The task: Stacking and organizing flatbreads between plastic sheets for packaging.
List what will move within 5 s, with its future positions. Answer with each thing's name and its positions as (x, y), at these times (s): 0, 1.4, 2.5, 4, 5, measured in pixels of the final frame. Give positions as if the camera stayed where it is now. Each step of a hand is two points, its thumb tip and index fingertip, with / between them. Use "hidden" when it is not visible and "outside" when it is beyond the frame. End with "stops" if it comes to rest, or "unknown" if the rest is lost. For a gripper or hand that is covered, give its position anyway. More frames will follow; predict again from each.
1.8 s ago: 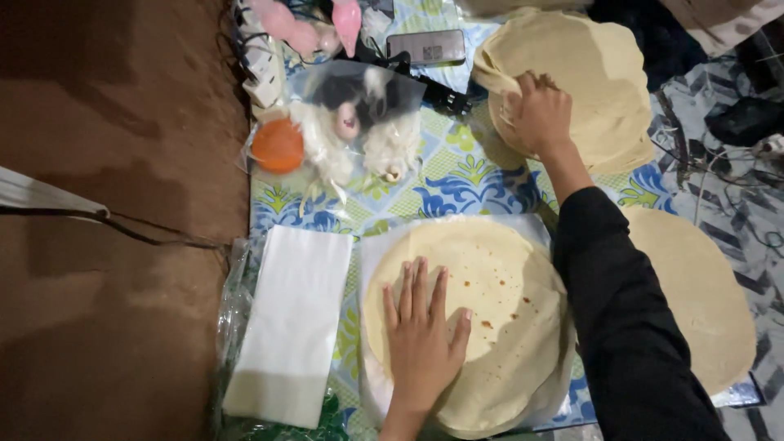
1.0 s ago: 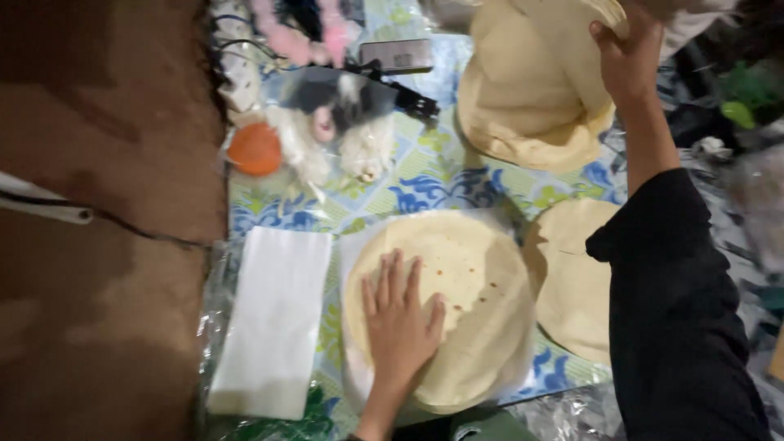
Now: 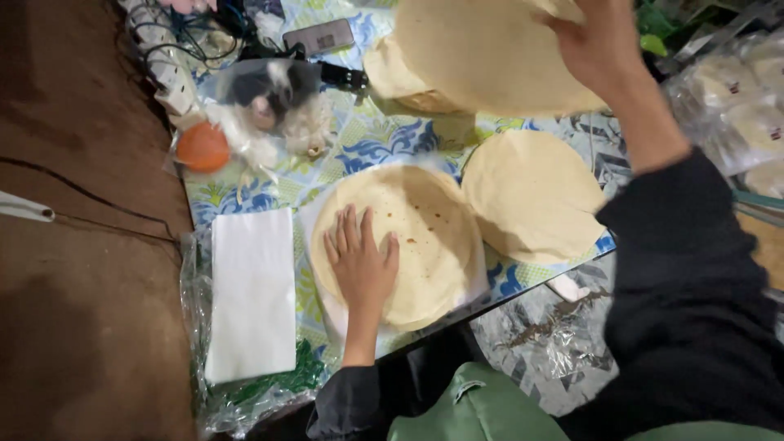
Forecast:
bunch of pale flatbreads: (496, 47) (538, 217) stops
left hand: (391, 235)/(367, 208) (391, 210)/(369, 202) (385, 221)/(368, 202) (377, 217)/(365, 203) (376, 223)/(367, 213)
right hand: (559, 32)/outside (401, 192)/(398, 170) (386, 205)/(383, 181) (390, 205)/(384, 186) (468, 199)/(467, 183)

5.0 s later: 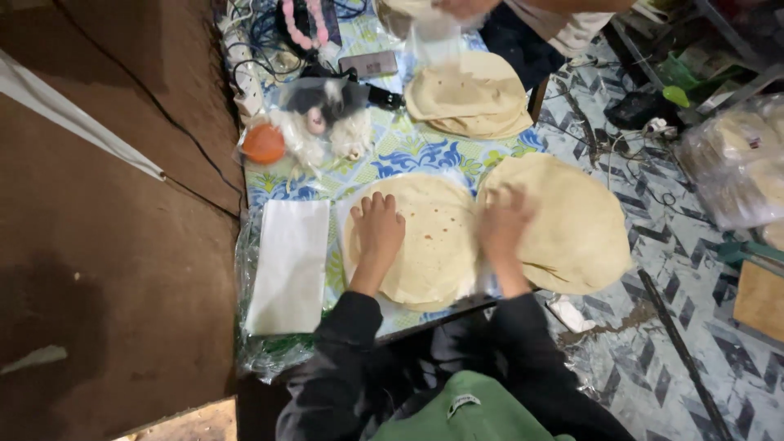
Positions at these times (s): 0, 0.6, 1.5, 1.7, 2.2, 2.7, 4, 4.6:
left hand: (397, 214)/(390, 204) (461, 210)/(459, 200) (468, 210)/(463, 205) (467, 214)/(461, 209) (465, 209)/(461, 206) (458, 213)/(451, 211) stops
right hand: (488, 207)/(489, 192) (558, 246)/(586, 237) (571, 250)/(593, 243) (572, 252)/(593, 245) (568, 255)/(589, 247) (562, 255)/(586, 250) (560, 258)/(580, 251) (556, 259)/(574, 252)

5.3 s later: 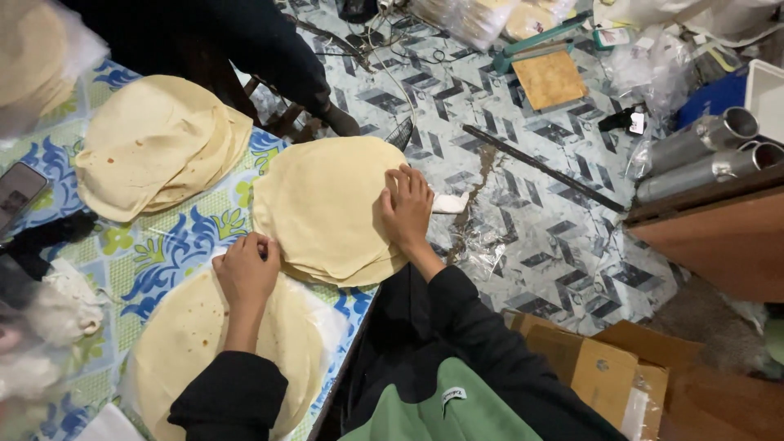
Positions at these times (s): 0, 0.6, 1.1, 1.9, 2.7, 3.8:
left hand: (272, 243)/(267, 247) (270, 242)/(266, 248) (270, 236)/(266, 240) (396, 170)/(379, 145) (388, 173)/(372, 151) (386, 173)/(368, 151)
right hand: (386, 192)/(391, 173) (386, 192)/(391, 172) (384, 191)/(388, 172) (444, 214)/(429, 191) (447, 222)/(430, 203) (446, 223)/(430, 206)

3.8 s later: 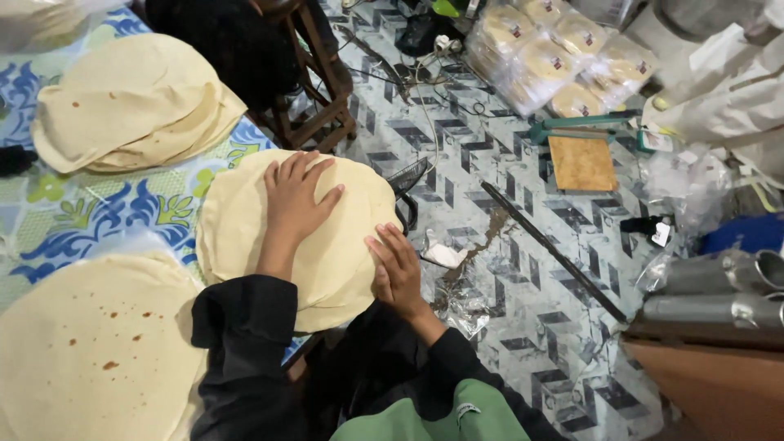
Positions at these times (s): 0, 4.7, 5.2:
right hand: (380, 264)/(370, 239) (288, 161)/(291, 155) (287, 150)/(298, 148)

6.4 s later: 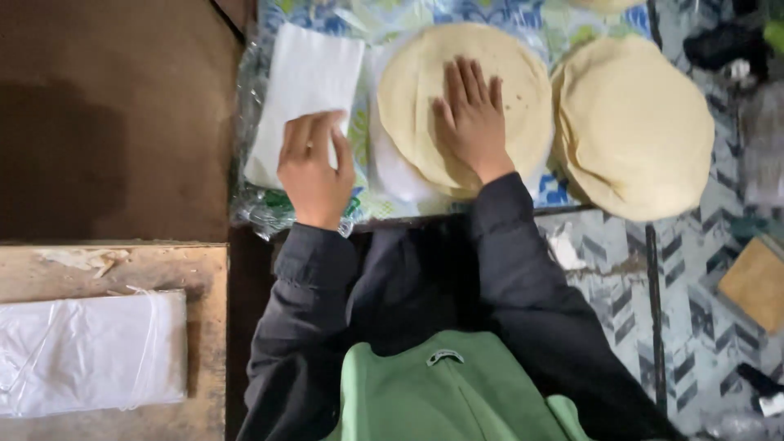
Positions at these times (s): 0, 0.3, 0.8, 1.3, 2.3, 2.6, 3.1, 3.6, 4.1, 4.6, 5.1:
clear plastic sheet: (306, 104) (306, 104) (318, 76) (325, 104) (484, 118) (479, 130) (483, 120) (479, 125) (481, 126) (480, 129) (479, 134)
left hand: (342, 137)/(347, 125) (330, 152)/(277, 136) (322, 119)/(288, 100) (340, 149)/(323, 140) (357, 162)/(330, 132) (392, 152)/(374, 122) (409, 157)/(388, 143) (405, 162)/(386, 156) (367, 148)/(354, 155) (464, 100)/(449, 63) (418, 93)/(410, 67)
right hand: (440, 101)/(452, 63) (453, 125)/(455, 88) (437, 167)/(436, 133) (337, 123)/(330, 105) (568, 104)/(545, 87) (535, 135)/(539, 114) (554, 138)/(566, 106) (557, 142)/(581, 103) (572, 167)/(590, 118) (482, 102)/(513, 55) (532, 88)/(547, 57)

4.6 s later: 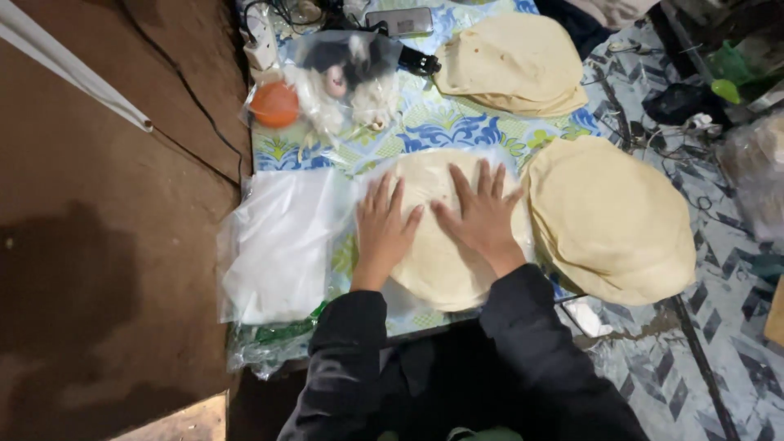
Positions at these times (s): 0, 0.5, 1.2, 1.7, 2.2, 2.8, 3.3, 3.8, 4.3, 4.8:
clear plastic sheet: (439, 230) (440, 233) (456, 238) stops
single pale round flatbread: (615, 216) (615, 216) (615, 216) (615, 216) (633, 231) (629, 220) outside (658, 242) (687, 246) (453, 227)
left hand: (420, 210)/(401, 182) (383, 203)/(374, 182) (436, 212)/(431, 184) (432, 226)/(421, 208) (494, 244)/(490, 218) (489, 242)/(486, 215) (484, 234)/(475, 233) (480, 234)/(473, 231) (475, 231)/(468, 228) (372, 223)/(393, 219)
right hand: (437, 208)/(455, 166) (481, 187)/(488, 160) (555, 243)/(561, 227) (562, 265)/(562, 238) (569, 240)/(576, 233) (645, 241)/(642, 232) outside outside (754, 223)/(754, 196) (532, 226)/(532, 213)

